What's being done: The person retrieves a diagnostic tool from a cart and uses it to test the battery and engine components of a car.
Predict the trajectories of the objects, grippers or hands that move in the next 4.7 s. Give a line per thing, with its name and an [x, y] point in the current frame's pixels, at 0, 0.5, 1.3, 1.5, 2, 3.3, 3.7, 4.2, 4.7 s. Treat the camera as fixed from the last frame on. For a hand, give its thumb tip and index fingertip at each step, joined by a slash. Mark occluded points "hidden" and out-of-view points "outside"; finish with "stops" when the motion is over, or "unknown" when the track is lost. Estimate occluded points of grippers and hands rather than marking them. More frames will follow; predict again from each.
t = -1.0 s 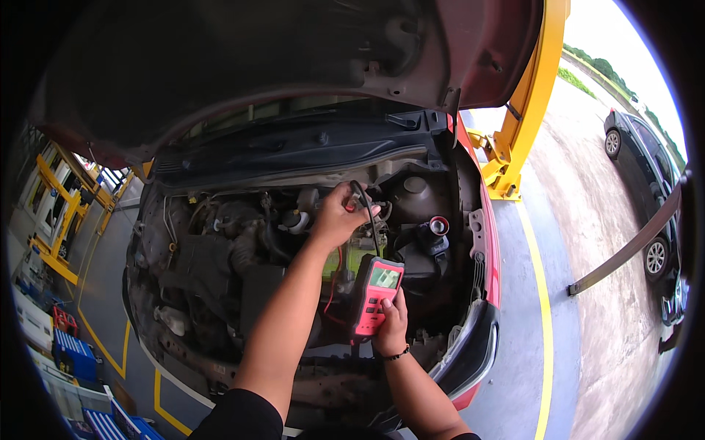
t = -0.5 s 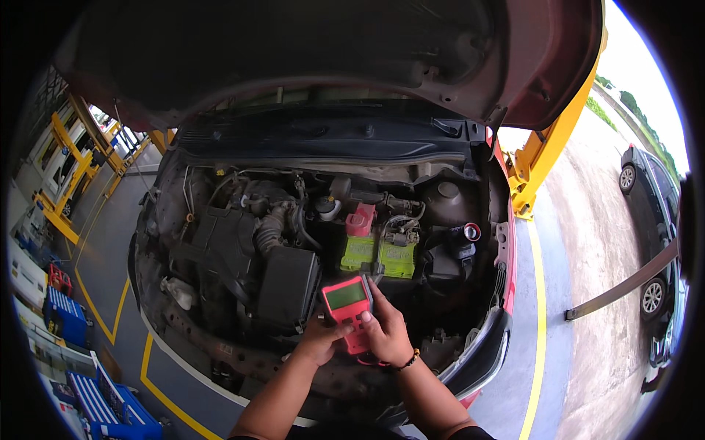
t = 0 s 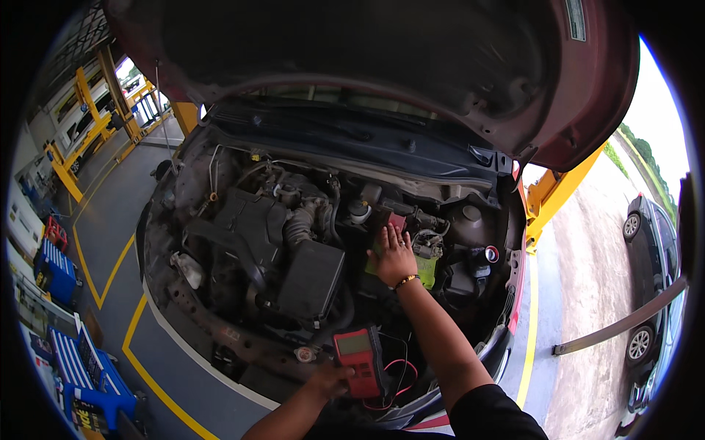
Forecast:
red battery tester with leads: [359, 362] [381, 348] [336, 402] [314, 400] [331, 389] [331, 391] [330, 394] [330, 399] [337, 391]
black flashlight with red lens ring: [484, 260] [484, 259] [338, 361] [321, 359] [327, 363] [352, 380] [352, 381] [350, 386] [353, 372]
left hand: [349, 371]/[359, 355] [366, 352]/[386, 337] [306, 366]/[345, 365] [295, 369]/[329, 365] [300, 386]/[323, 371] [319, 403]/[333, 376] [321, 408]/[332, 376] [322, 417]/[333, 382] [324, 405]/[338, 372]
right hand: [371, 252]/[385, 228] [478, 256]/[490, 241] [344, 379]/[352, 348] [344, 367]/[343, 341] [360, 223]/[368, 202] [356, 223]/[355, 205] [346, 206]/[354, 205] [373, 206]/[364, 199] [358, 244]/[360, 228]

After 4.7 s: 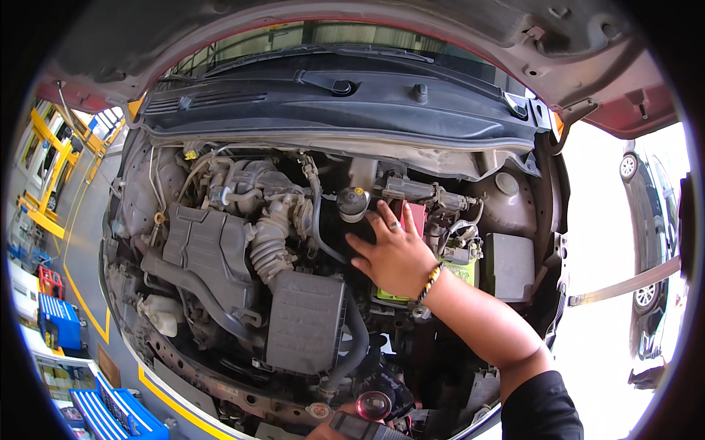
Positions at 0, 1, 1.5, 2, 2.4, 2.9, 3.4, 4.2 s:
red battery tester with leads: [366, 430] [377, 423] [375, 422] [366, 425] [369, 427] outside outside outside
black flashlight with red lens ring: [379, 399] [387, 389] [388, 390] [382, 397] [385, 394] [364, 438] outside outside
left hand: outside/[362, 410] [351, 437]/[362, 403] [351, 434]/[365, 400] [353, 430]/[371, 399] [349, 436]/[367, 405] outside/[369, 431] outside outside
right hand: [359, 257]/[358, 230] [359, 220]/[349, 189] [368, 216]/[349, 183] [331, 191]/[345, 191] [346, 216]/[361, 197] outside/[354, 402] outside outside

